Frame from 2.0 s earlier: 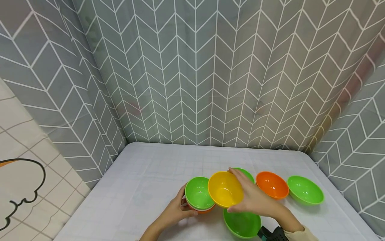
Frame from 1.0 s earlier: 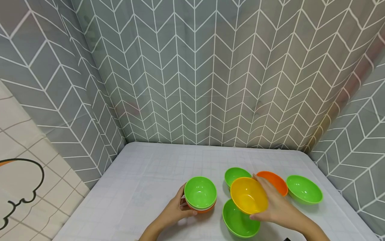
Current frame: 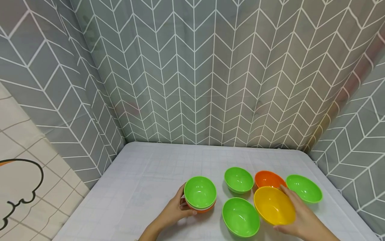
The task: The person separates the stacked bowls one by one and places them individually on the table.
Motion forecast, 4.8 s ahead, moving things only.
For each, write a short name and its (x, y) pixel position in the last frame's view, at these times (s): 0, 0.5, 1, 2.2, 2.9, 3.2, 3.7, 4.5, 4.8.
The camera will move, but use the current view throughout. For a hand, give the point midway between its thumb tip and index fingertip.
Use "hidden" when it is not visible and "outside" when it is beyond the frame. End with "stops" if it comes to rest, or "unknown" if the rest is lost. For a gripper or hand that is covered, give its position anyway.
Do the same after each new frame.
yellow plastic bowl: (274, 206) (280, 213) (280, 218) (280, 220) (278, 216) stops
right hand: (277, 208) (282, 215) (283, 219) (283, 221) (271, 207) (253, 198) (220, 190) (204, 194) (203, 194)

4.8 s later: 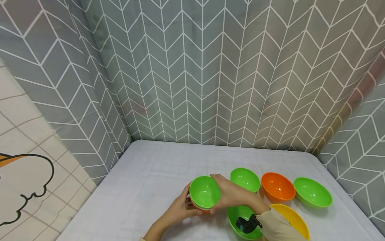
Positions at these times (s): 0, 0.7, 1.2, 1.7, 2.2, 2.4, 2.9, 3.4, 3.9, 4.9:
green plastic bowl: (205, 192) (204, 192) (205, 192) (207, 189) (217, 186) (222, 187) (240, 188) (254, 191) (276, 192) (304, 201)
right hand: (209, 194) (208, 195) (209, 194) (211, 193) (220, 189) (226, 190) (244, 191) (258, 194) (280, 195) (312, 205)

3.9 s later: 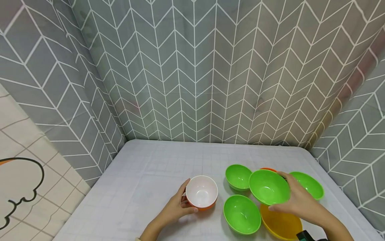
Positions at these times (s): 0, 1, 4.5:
green plastic bowl: (269, 187) (296, 195) (320, 219)
right hand: (273, 191) (304, 199) (327, 213)

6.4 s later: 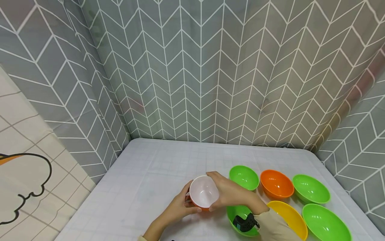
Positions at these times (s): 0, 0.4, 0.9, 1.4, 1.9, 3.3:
white plastic bowl: (204, 191) (203, 192) (203, 192) (206, 187) (218, 187) hidden
right hand: (206, 193) (205, 193) (205, 193) (208, 188) (220, 188) unknown

